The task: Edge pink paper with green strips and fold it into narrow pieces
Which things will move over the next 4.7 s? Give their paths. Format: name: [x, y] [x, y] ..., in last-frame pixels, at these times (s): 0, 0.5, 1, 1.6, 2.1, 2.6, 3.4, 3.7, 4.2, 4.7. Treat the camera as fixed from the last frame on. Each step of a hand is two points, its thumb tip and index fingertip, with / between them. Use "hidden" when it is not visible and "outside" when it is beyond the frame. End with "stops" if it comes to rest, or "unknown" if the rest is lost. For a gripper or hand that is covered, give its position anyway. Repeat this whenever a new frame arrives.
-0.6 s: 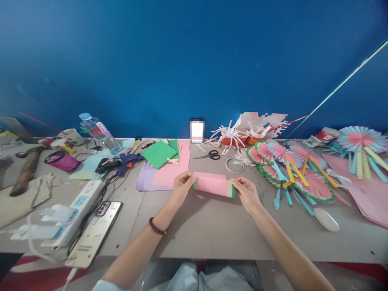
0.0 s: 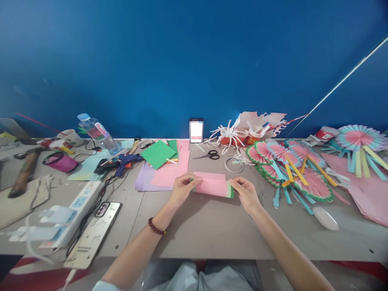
left hand: [200, 180]/[200, 181] [198, 177]/[199, 181] [194, 174]/[197, 182] [203, 182]/[202, 181] [200, 181]/[198, 184] [197, 176]/[197, 186] [196, 175]/[198, 176] [198, 176]/[195, 180] stops

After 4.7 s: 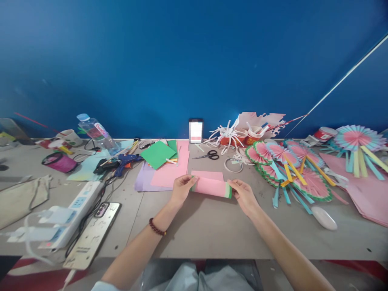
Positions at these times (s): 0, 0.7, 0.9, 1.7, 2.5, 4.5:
left hand: [198, 177]/[196, 182] [203, 182]/[202, 185] [202, 182]/[203, 185] [201, 182]/[203, 188] [198, 178]/[197, 184] unknown
right hand: [228, 181]/[232, 189] [212, 186]/[209, 186] [207, 184]/[206, 186] [207, 185]/[206, 188] [208, 184]/[207, 186] [221, 170]/[222, 173]

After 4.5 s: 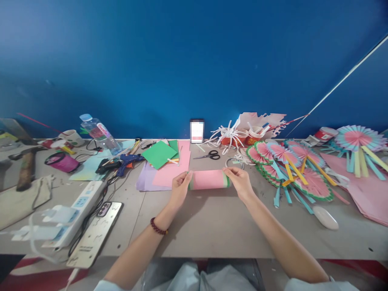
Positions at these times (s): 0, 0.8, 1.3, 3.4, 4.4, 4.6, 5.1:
pink paper sheet with green edge strips: [209, 179] [213, 173] [201, 166] [216, 213] [213, 223] stops
right hand: [223, 170]/[223, 173] [238, 172]/[238, 179] [215, 208]/[204, 184] [216, 174]/[218, 181] [208, 183]/[211, 190] [207, 184]/[209, 191] [208, 184]/[207, 186]

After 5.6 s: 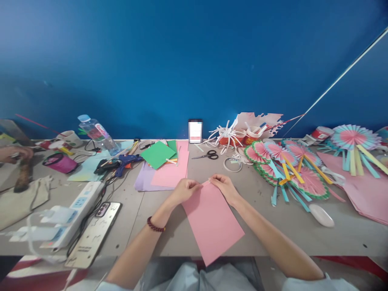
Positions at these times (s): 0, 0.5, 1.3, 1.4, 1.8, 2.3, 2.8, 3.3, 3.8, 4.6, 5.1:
pink paper sheet with green edge strips: [212, 218] [212, 216] [209, 206] [209, 206] [207, 205] [213, 206] stops
left hand: [202, 185]/[200, 193] [201, 184]/[199, 190] [197, 178]/[196, 177] [196, 177]/[195, 177] [192, 176]/[194, 172] [201, 187]/[203, 182] [204, 191]/[204, 179] [202, 192]/[202, 181] [202, 193]/[200, 182] [186, 182]/[194, 176] [188, 180]/[194, 180]
right hand: [209, 179]/[211, 183] [209, 178]/[210, 181] [213, 174]/[212, 176] [214, 173]/[213, 176] [215, 175]/[213, 173] [218, 177]/[214, 175] [211, 187]/[206, 178] [215, 187]/[210, 179] [217, 187]/[211, 179] [219, 178]/[213, 179] [218, 176]/[215, 177]

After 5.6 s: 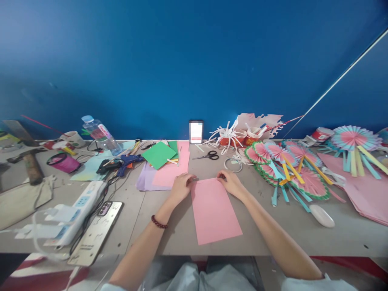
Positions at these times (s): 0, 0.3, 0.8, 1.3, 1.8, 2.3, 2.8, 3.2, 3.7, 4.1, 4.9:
pink paper sheet with green edge strips: [215, 209] [214, 209] [211, 205] [209, 202] [208, 203] [206, 202] [202, 217] [202, 229] [202, 225] [201, 226] [196, 214]
left hand: [191, 181]/[196, 178] [195, 179]/[196, 182] [194, 178]/[193, 178] [193, 174]/[193, 175] [193, 174]/[192, 182] [193, 174]/[191, 181] [199, 180]/[196, 186] [205, 187]/[203, 195] [203, 183]/[201, 191] [203, 184]/[201, 189] [194, 175]/[191, 182]
right hand: [219, 179]/[217, 179] [219, 177]/[217, 177] [219, 174]/[218, 173] [219, 174]/[219, 173] [218, 173]/[219, 173] [218, 174]/[219, 173] [214, 181]/[216, 188] [208, 189]/[209, 192] [206, 188]/[208, 189] [205, 186]/[207, 189] [209, 184]/[210, 187]

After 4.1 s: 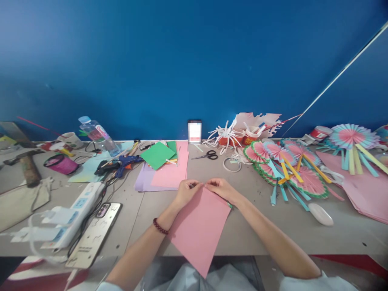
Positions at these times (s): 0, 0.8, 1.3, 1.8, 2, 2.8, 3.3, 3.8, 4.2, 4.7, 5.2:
pink paper sheet with green edge strips: [200, 226] [195, 214] [196, 202] [206, 201] [207, 201] [208, 209] [201, 163] [203, 168] stops
left hand: [202, 184]/[200, 189] [193, 175]/[190, 182] [187, 170]/[187, 172] [190, 173]/[189, 176] [189, 173]/[189, 177] [195, 180]/[194, 182] [191, 155]/[195, 153] [195, 187]/[198, 186] [206, 186]/[207, 187] [208, 180]/[210, 182] [210, 184]/[215, 183]
right hand: [204, 186]/[206, 189] [208, 184]/[209, 187] [213, 176]/[214, 178] [216, 172]/[216, 174] [217, 172]/[216, 174] [215, 177]/[213, 176] [224, 151]/[219, 152] unknown

